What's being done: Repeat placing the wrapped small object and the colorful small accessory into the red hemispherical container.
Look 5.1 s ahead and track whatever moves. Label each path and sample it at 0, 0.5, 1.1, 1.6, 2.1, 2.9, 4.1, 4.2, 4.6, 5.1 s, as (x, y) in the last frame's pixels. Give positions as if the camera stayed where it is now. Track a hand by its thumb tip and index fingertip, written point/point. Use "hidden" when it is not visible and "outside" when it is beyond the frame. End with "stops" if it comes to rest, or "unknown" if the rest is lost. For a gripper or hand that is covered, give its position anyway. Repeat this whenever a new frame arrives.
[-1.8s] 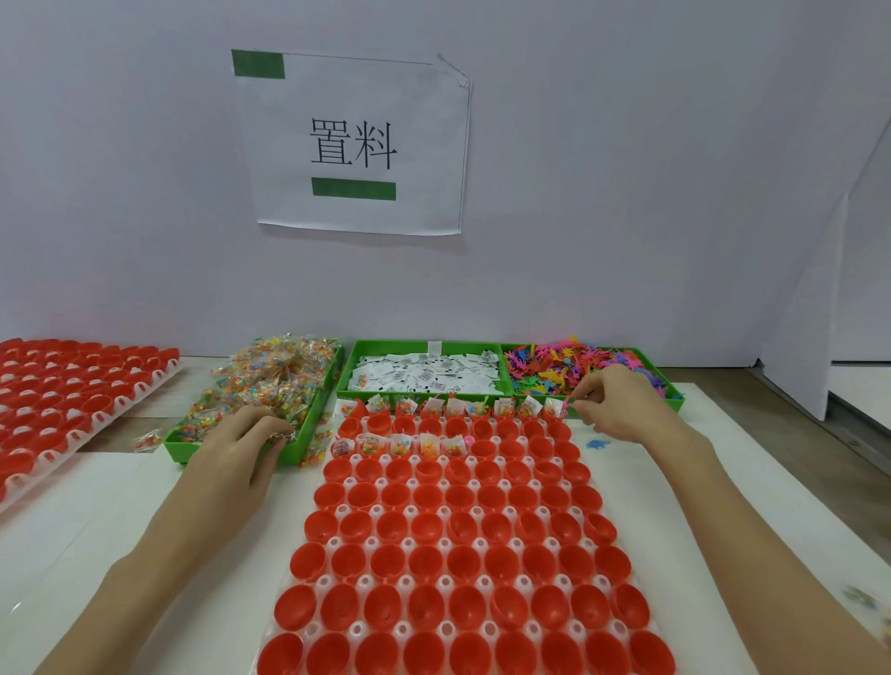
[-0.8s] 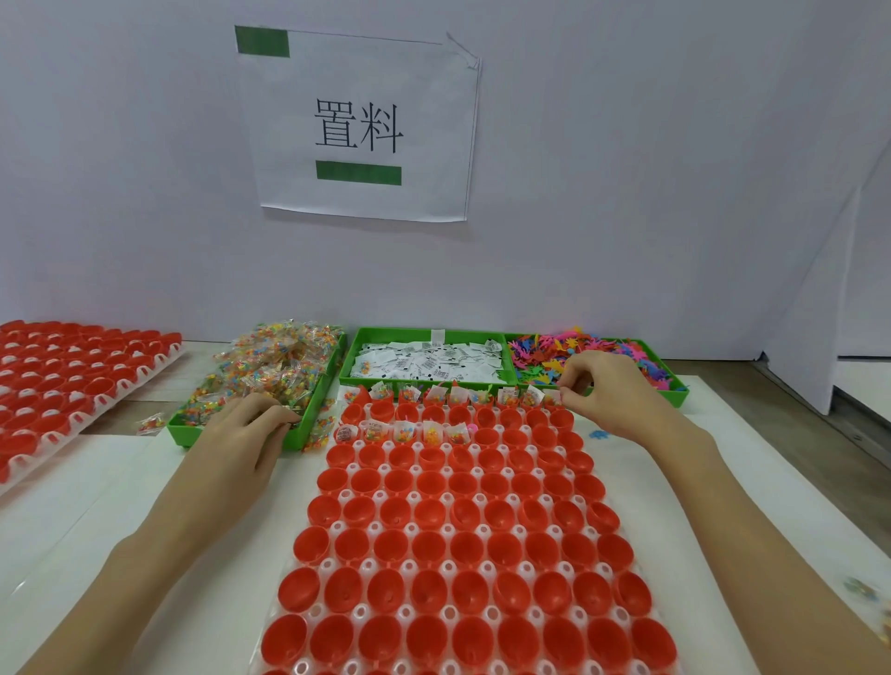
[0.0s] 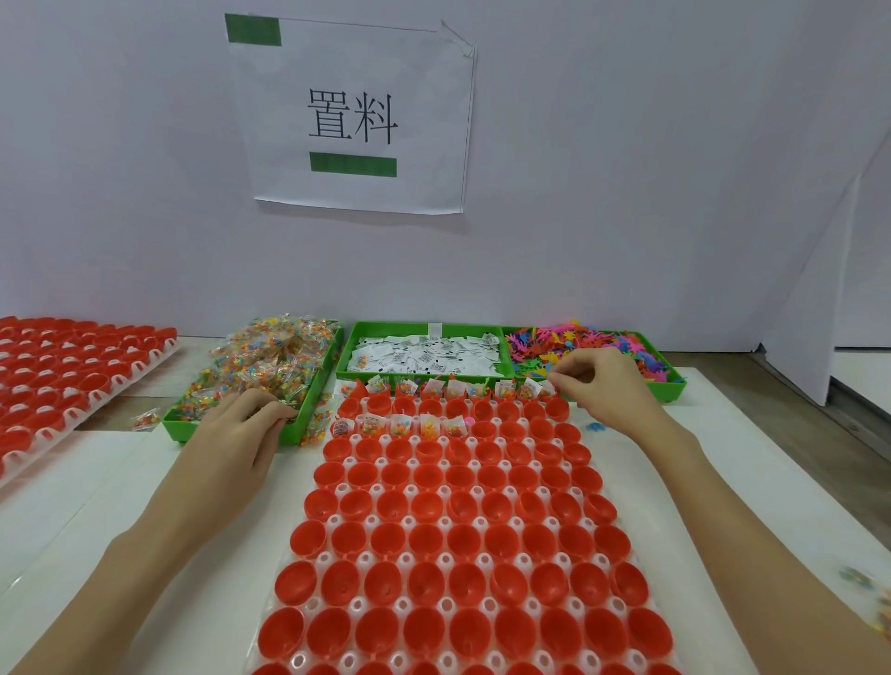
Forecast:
clear-wrapped colorful small object: hidden hidden hidden (262, 407) (315, 423) (317, 425) (376, 427) (381, 431) (382, 436) (374, 425)
small white folded paper: hidden hidden hidden hidden hidden hidden (414, 382) (397, 407) (388, 419) (374, 418)
left hand: (269, 430)/(285, 417) (268, 431)/(283, 417) (268, 429)/(281, 416) (284, 408)/(283, 399) (334, 417)/(344, 403) (333, 425)/(344, 409) (366, 427)/(361, 425) (371, 434)/(368, 429) (378, 435)/(370, 423) (363, 430)/(362, 420)
right hand: (551, 374)/(550, 374) (551, 375)/(553, 372) (558, 359)/(559, 375) (504, 349)/(496, 348) (468, 374)/(485, 370) (468, 367)/(476, 368) (416, 377)/(418, 381) (403, 401)/(399, 402) (398, 422)/(397, 418) (426, 405)/(412, 420)

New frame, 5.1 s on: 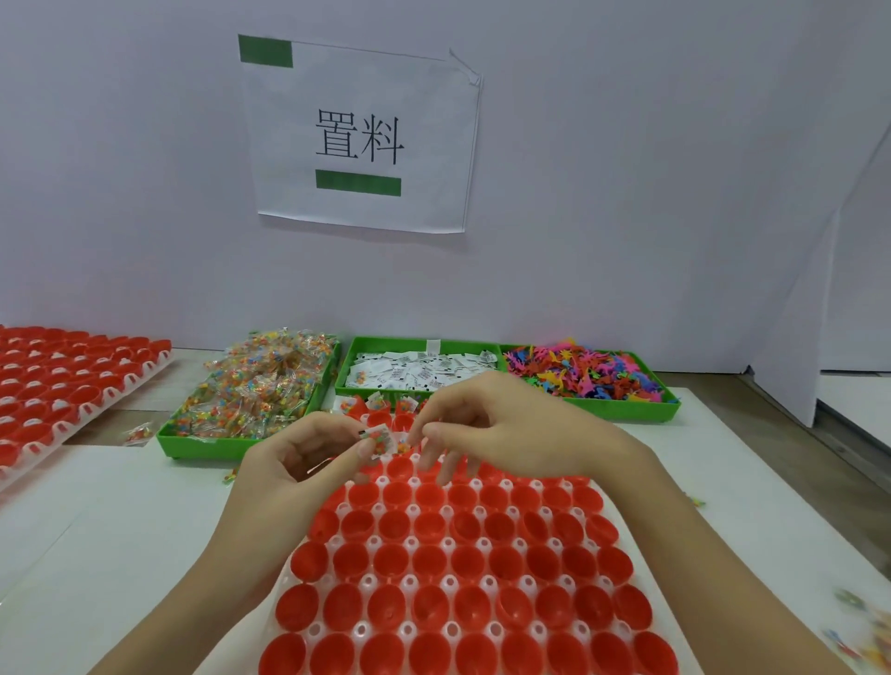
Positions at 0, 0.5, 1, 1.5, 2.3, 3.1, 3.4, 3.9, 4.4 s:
clear-wrapped colorful small object: (380, 444) (367, 436) (363, 435) (368, 440) (384, 456) (406, 436) (452, 394) (479, 395) (479, 389)
small white folded paper: (380, 437) (368, 430) (363, 429) (368, 435) (383, 448) (406, 432) (453, 389) (482, 388) (478, 381)
small blue plastic toy: hidden hidden hidden (599, 382) (397, 431) (414, 424) (446, 383) (465, 379) (482, 375)
left hand: (369, 449)/(367, 439) (358, 444)/(353, 434) (352, 442)/(351, 433) (359, 448)/(355, 443) (380, 460)/(375, 443) (406, 450)/(402, 429) (453, 409)/(447, 375) (472, 393)/(467, 362) (479, 392)/(473, 368)
right hand: (432, 424)/(418, 439) (605, 357)/(591, 366) (589, 390)/(618, 400) (597, 379)/(606, 382) (398, 445)/(400, 442) (416, 442)/(415, 432) (460, 402)/(455, 401) (493, 401)/(479, 386) (476, 387)/(479, 383)

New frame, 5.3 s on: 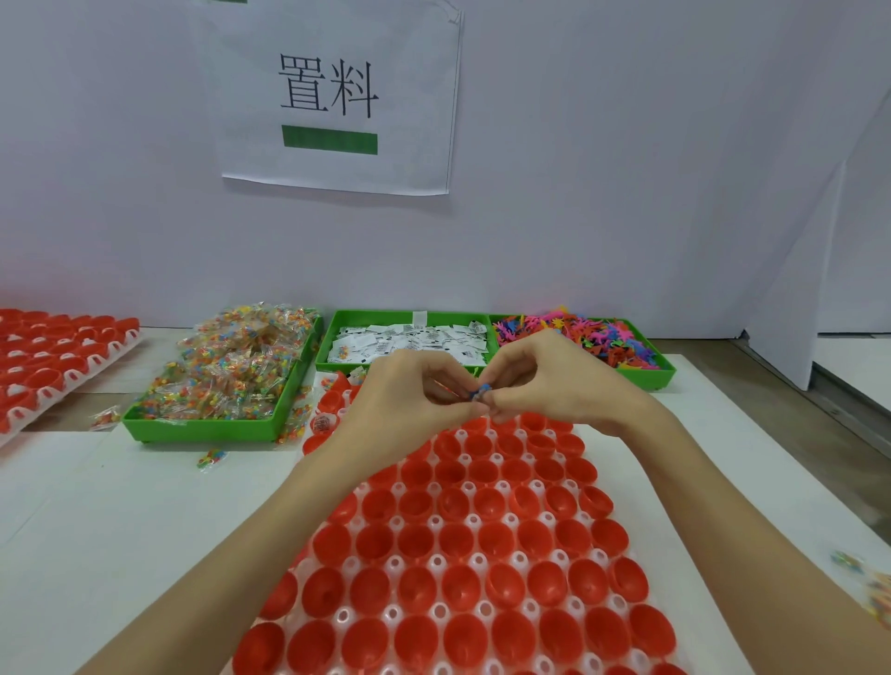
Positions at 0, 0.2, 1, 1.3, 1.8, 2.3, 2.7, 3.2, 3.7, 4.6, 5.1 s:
small blue plastic toy: (482, 391) (480, 388) (481, 416) (480, 414) stops
clear-wrapped colorful small object: hidden hidden hidden hidden hidden hidden hidden hidden (253, 384) (315, 388) (319, 395)
left hand: (482, 409)/(475, 392) (472, 401)/(469, 390) (479, 422)/(474, 414) (482, 417)/(474, 416) (482, 413)/(481, 408) (394, 386)/(399, 385) (265, 414)/(262, 409) (271, 419)/(259, 425) (280, 371)/(276, 372) (326, 390)/(339, 368) (329, 394)/(345, 377)
right hand: (491, 402)/(481, 394) (481, 396)/(479, 391) (490, 419)/(481, 412) (492, 420)/(477, 419) (493, 412)/(481, 408) (501, 365)/(500, 380) (510, 358)/(500, 377) (512, 354)/(501, 369) (500, 353)/(494, 372) (453, 363)/(468, 361) (464, 348)/(467, 347)

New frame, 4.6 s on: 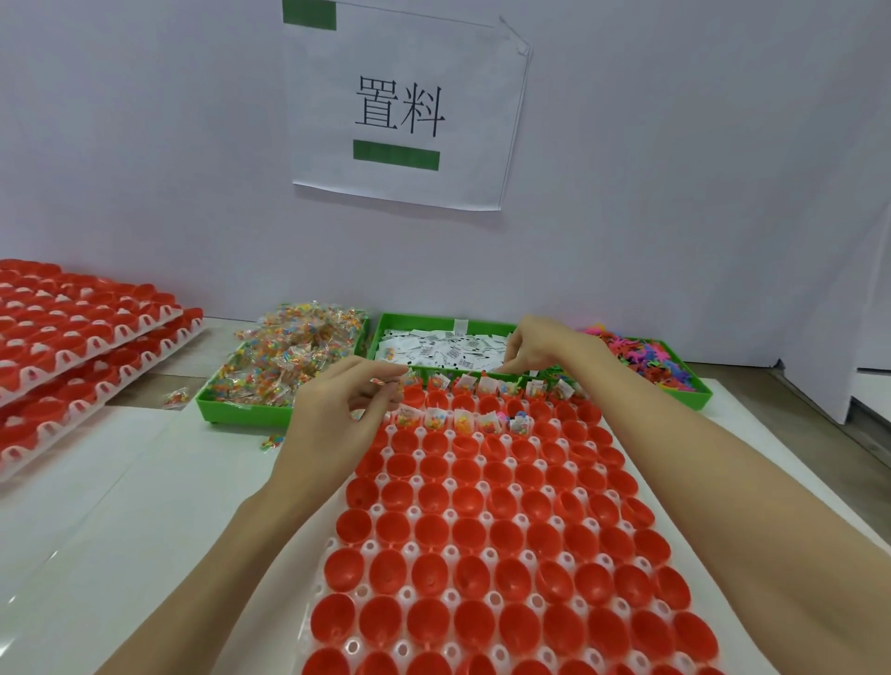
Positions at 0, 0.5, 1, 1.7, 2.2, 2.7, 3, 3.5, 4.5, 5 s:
clear-wrapped colorful small object: (379, 384) (382, 391) (443, 402) (463, 402) (448, 411) (438, 416) (454, 406) (452, 409) stops
small white folded paper: hidden (504, 350) (510, 352) (481, 396) (457, 398) (443, 408) (456, 399) (452, 403) stops
left hand: (389, 386)/(402, 367) (391, 391)/(406, 376) (442, 409)/(447, 385) (470, 423)/(456, 417) (457, 436)/(441, 410) (456, 438)/(444, 408) (456, 418)/(449, 396) (452, 417)/(447, 413) (446, 412)/(439, 405) (449, 416)/(443, 406)
right hand: (495, 371)/(509, 370) (507, 358)/(510, 357) (502, 360)/(509, 358) (477, 416)/(472, 404) (477, 404)/(466, 397) (449, 414)/(444, 408) (464, 408)/(454, 392) (518, 357)/(512, 362) (641, 374)/(652, 378) (640, 357)/(637, 354)

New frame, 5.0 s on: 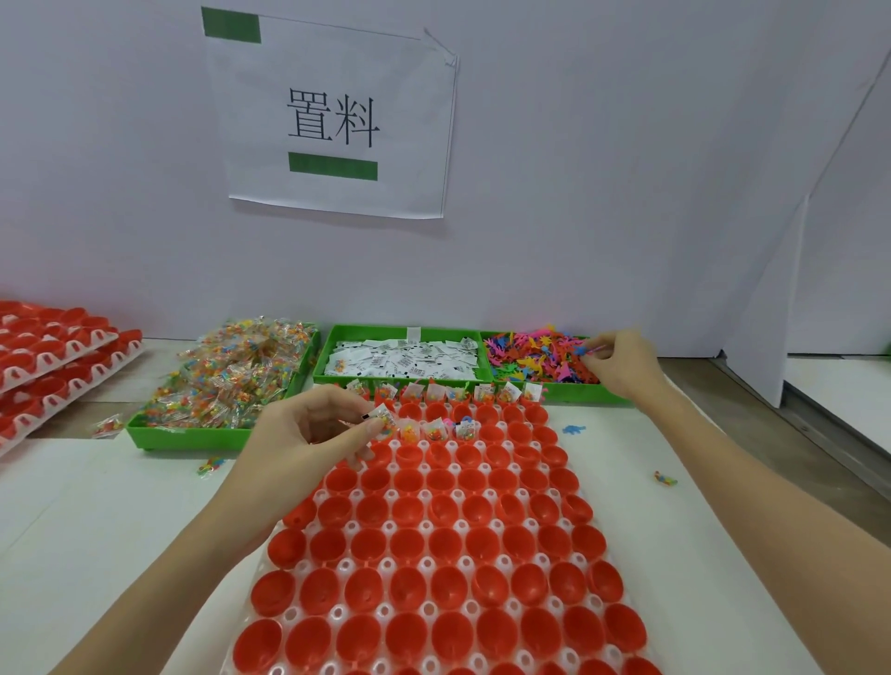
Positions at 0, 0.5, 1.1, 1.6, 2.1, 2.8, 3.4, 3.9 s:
clear-wrapped colorful small object: (381, 422) (385, 423) (382, 423) (382, 423) (381, 421) (386, 426) (400, 441) (404, 441)
small white folded paper: (380, 415) (384, 416) (381, 416) (381, 416) (380, 414) (385, 420) (399, 431) (403, 430)
small blue plastic toy: (581, 351) hidden hidden (566, 345) (558, 352) (516, 348) (404, 413) (403, 422)
left hand: (382, 427)/(377, 418) (385, 431)/(378, 425) (382, 427)/(377, 421) (381, 429)/(376, 423) (380, 427)/(374, 421) (386, 430)/(384, 422) (397, 440)/(396, 431) (402, 443)/(394, 420)
right hand: (584, 356)/(583, 353) (570, 369)/(584, 371) (558, 370)/(560, 365) (565, 350)/(572, 352) (554, 356)/(560, 353) (517, 359)/(516, 349) (410, 424)/(414, 417) (419, 427)/(410, 427)

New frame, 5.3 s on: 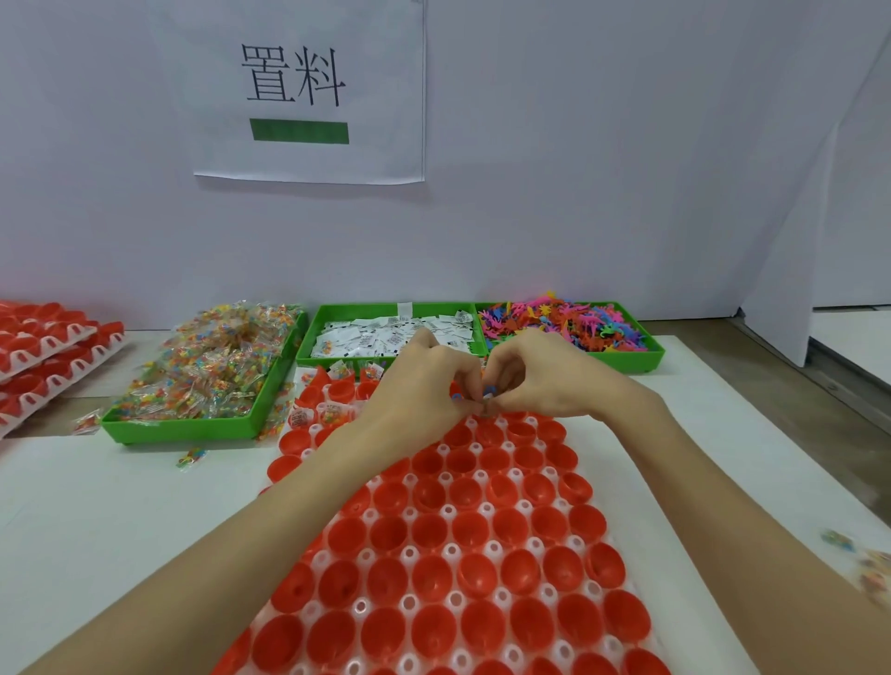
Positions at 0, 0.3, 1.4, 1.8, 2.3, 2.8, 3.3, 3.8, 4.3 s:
clear-wrapped colorful small object: hidden hidden hidden hidden hidden hidden (198, 383) (187, 383) (235, 386)
left hand: (484, 404)/(482, 397) (471, 401)/(481, 399) (477, 397)/(489, 398) (448, 407)/(459, 378) (178, 422)/(181, 398) (171, 412)/(192, 387) (178, 409)/(181, 383) (170, 394)/(167, 373) (226, 390)/(216, 336)
right hand: (492, 406)/(485, 396) (489, 404)/(482, 399) (489, 404)/(480, 400) (484, 370)/(487, 379) (488, 399)/(482, 406) (499, 393)/(473, 410) (462, 360)/(445, 357) (457, 321)/(440, 327) (450, 349)/(445, 350)

